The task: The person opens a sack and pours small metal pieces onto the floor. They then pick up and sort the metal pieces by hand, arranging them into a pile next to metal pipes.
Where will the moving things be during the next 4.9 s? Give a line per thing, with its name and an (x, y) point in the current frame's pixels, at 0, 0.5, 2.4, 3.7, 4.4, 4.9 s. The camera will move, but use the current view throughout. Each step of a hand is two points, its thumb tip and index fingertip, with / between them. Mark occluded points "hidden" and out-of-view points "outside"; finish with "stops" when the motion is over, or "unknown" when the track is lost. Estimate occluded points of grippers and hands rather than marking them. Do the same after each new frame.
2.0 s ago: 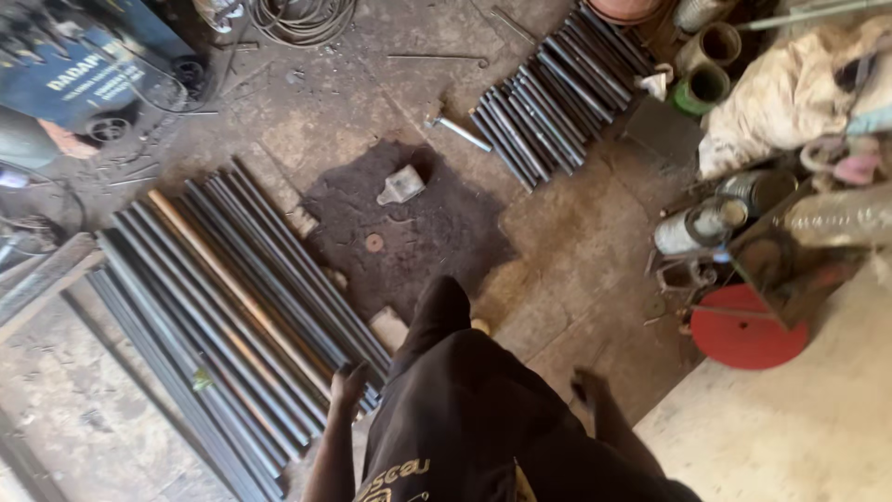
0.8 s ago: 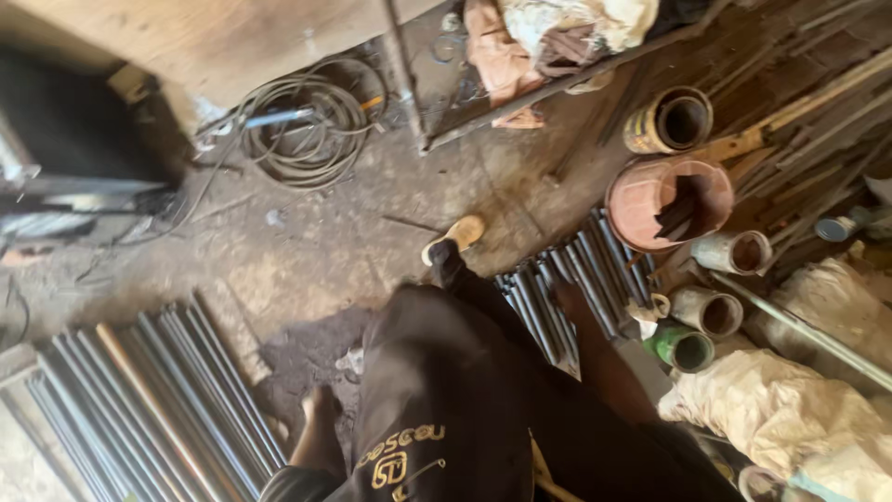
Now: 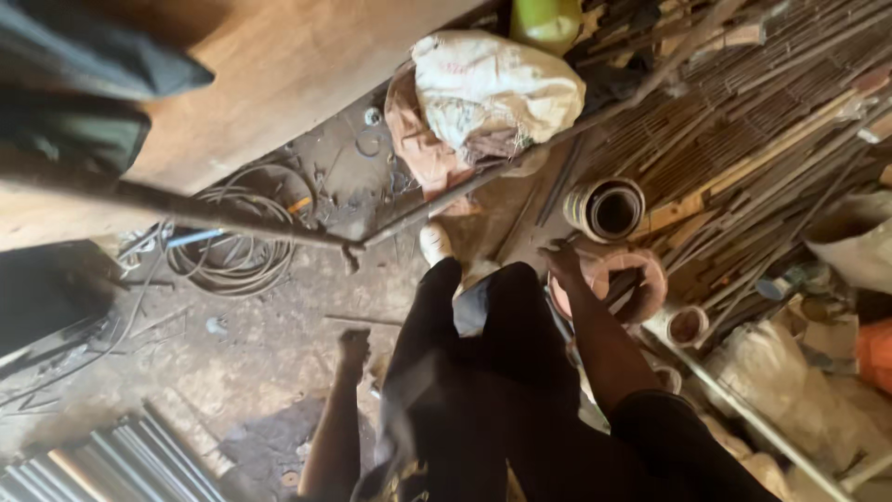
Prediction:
orange woven sack: (422, 146) (422, 146) (422, 146) (464, 97) (451, 98) (457, 94)
white frayed sack with brown lining: (495, 91) (495, 91) (339, 178) (339, 190) stops
left hand: (369, 322)/(369, 324) (451, 174)/(427, 175) (283, 189)/(263, 221) (415, 137)/(422, 141) (398, 146)/(398, 143) (419, 138)/(430, 139)
right hand: (531, 243)/(546, 233) (522, 118)/(564, 71) (438, 140)/(419, 107) unknown

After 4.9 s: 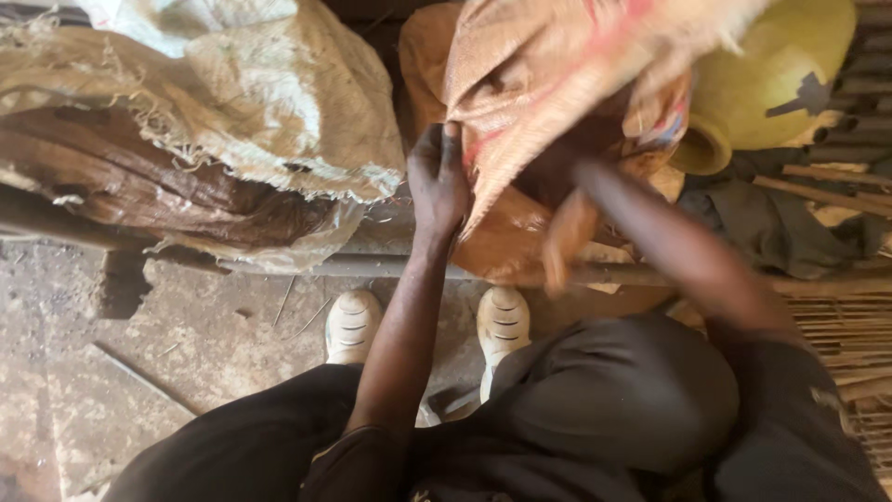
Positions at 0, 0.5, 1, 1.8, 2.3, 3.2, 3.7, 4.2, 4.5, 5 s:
orange woven sack: (551, 112) (586, 93) (545, 110) (537, 103) (530, 112) (529, 117) (532, 125) (525, 126) (519, 145) (519, 178)
left hand: (445, 125)/(463, 141) (433, 156)/(401, 133) (478, 75)/(468, 39) (499, 127)/(487, 104) (496, 144)/(486, 123) (503, 145)/(494, 124) (498, 160)/(491, 141) (502, 169)/(496, 150) (507, 184)/(503, 165) (509, 184)/(507, 164)
right hand: (509, 140)/(498, 126) (638, 9)/outside (566, 59)/(553, 32) (569, 54)/(561, 23) (562, 72)/(554, 38) (581, 60)/(566, 34) (590, 79)/(573, 52) (591, 86)/(568, 65) (581, 118)/(557, 101) (579, 140)/(551, 128)

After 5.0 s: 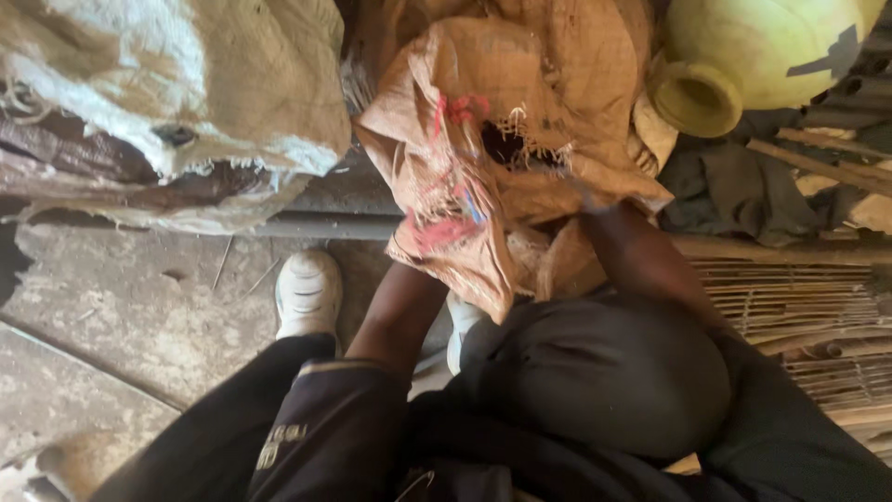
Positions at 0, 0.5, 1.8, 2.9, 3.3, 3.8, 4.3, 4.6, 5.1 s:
orange woven sack: (509, 139) (505, 138) (459, 192) (493, 123) (509, 97) (506, 112) (512, 122) (511, 126) (513, 135)
left hand: (493, 141)/(492, 115) (488, 150)/(485, 124) (303, 286)/(252, 276) (521, 95)/(521, 92) (513, 116)/(505, 117) (500, 153)/(489, 151) (487, 160)/(474, 158) (484, 168)/(471, 164) (487, 184)/(474, 177)
right hand: (582, 94)/(549, 74) (588, 158)/(552, 153) (322, 217)/(299, 250) (546, 77)/(532, 58) (541, 75)/(528, 55) (582, 163)/(574, 141) (583, 203)/(578, 183) (582, 213)/(578, 191) (576, 212)/(574, 190)

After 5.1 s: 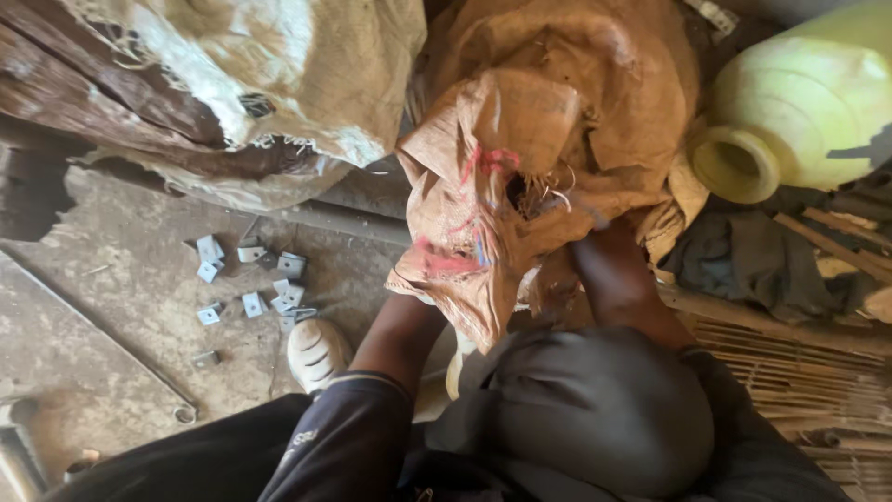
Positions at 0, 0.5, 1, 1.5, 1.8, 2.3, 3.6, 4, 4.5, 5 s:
orange woven sack: (544, 160) (554, 149) (565, 135) (553, 108) (542, 173) (510, 154) (556, 147) (546, 145) stops
handful of small metal brackets: hidden hidden (699, 318) (281, 239) (250, 219) (289, 234) hidden hidden hidden hidden
left hand: (507, 206)/(495, 199) (509, 200)/(497, 189) (518, 172)/(506, 159) (531, 196)/(519, 179) (550, 224)/(548, 208) (275, 278)/(290, 274) (545, 160)/(540, 128) (528, 169)/(523, 139) (526, 182)/(525, 148) (504, 206)/(505, 172)
right hand: (592, 247)/(593, 225) (603, 249)/(607, 225) (720, 300)/(726, 250) (310, 254)/(278, 237) (266, 229)/(248, 220) (262, 235)/(277, 218) (563, 111)/(579, 99) (550, 133)/(568, 118) (536, 139)/(557, 119) (537, 143)/(561, 119)

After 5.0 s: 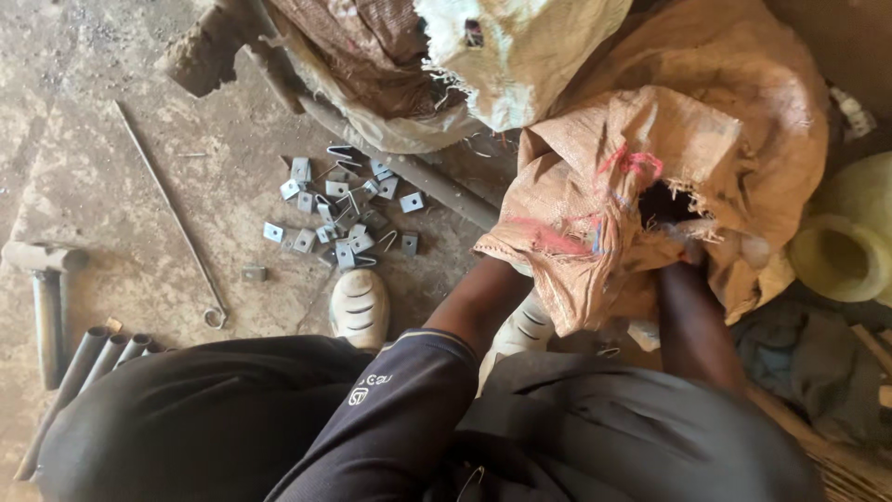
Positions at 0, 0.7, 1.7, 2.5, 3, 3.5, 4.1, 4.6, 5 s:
orange woven sack: (662, 174) (664, 174) (643, 204) (657, 191) (703, 210) (645, 179) (645, 179) (690, 179) (679, 175)
handful of small metal brackets: hidden hidden hidden hidden hidden (543, 315) (301, 237) hidden hidden
left hand: (598, 226)/(608, 194) (608, 225)/(626, 189) (598, 237)/(628, 195) (602, 248)/(641, 203) (631, 235)/(679, 181) (476, 340)/(548, 295) (284, 240)/(294, 213) (602, 257)/(628, 199) (611, 210)/(628, 157)
right hand: (640, 180)/(669, 165) (630, 191)/(665, 174) (635, 247)/(682, 229) (655, 197)/(712, 171) (690, 191)/(754, 148) (557, 356)/(554, 293) (351, 278)/(358, 241) (644, 192)/(624, 205) (656, 157)/(627, 164)

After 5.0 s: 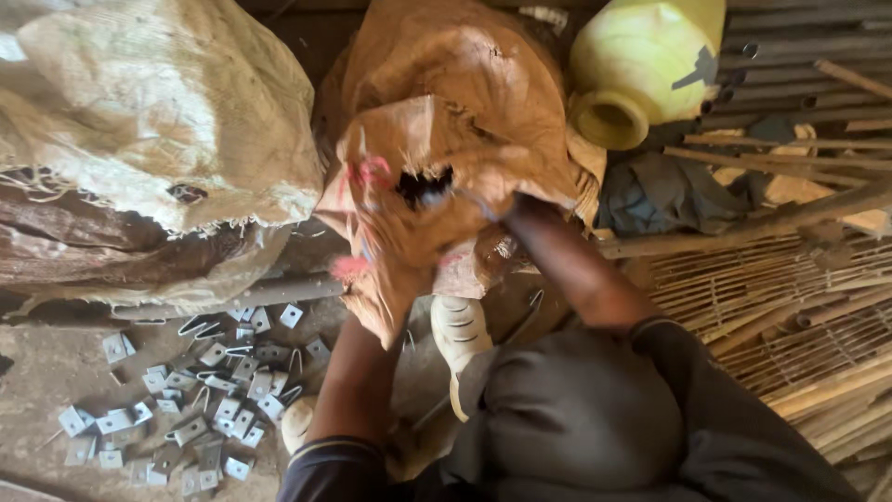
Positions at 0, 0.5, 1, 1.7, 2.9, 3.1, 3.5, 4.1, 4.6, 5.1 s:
orange woven sack: (446, 160) (457, 140) (462, 134) (450, 149) (442, 158) (441, 161) (430, 173) (434, 170) (427, 170) (434, 173)
left hand: (436, 210)/(409, 168) (461, 231)/(461, 196) (472, 228)/(426, 173) (450, 238)/(466, 196) (462, 230)/(403, 185) (467, 234)/(413, 190) (478, 243)/(429, 200) (488, 238)/(447, 193) (491, 245)/(456, 197) (510, 232)/(481, 183)
right hand: (452, 136)/(439, 154) (466, 160)/(453, 176) (494, 156)/(480, 172) (496, 153)/(481, 168) (461, 128)/(449, 145) (458, 125)/(446, 142) (452, 118)/(439, 135) (456, 112)/(444, 129) (468, 112)/(454, 129) (543, 111)/(519, 130)

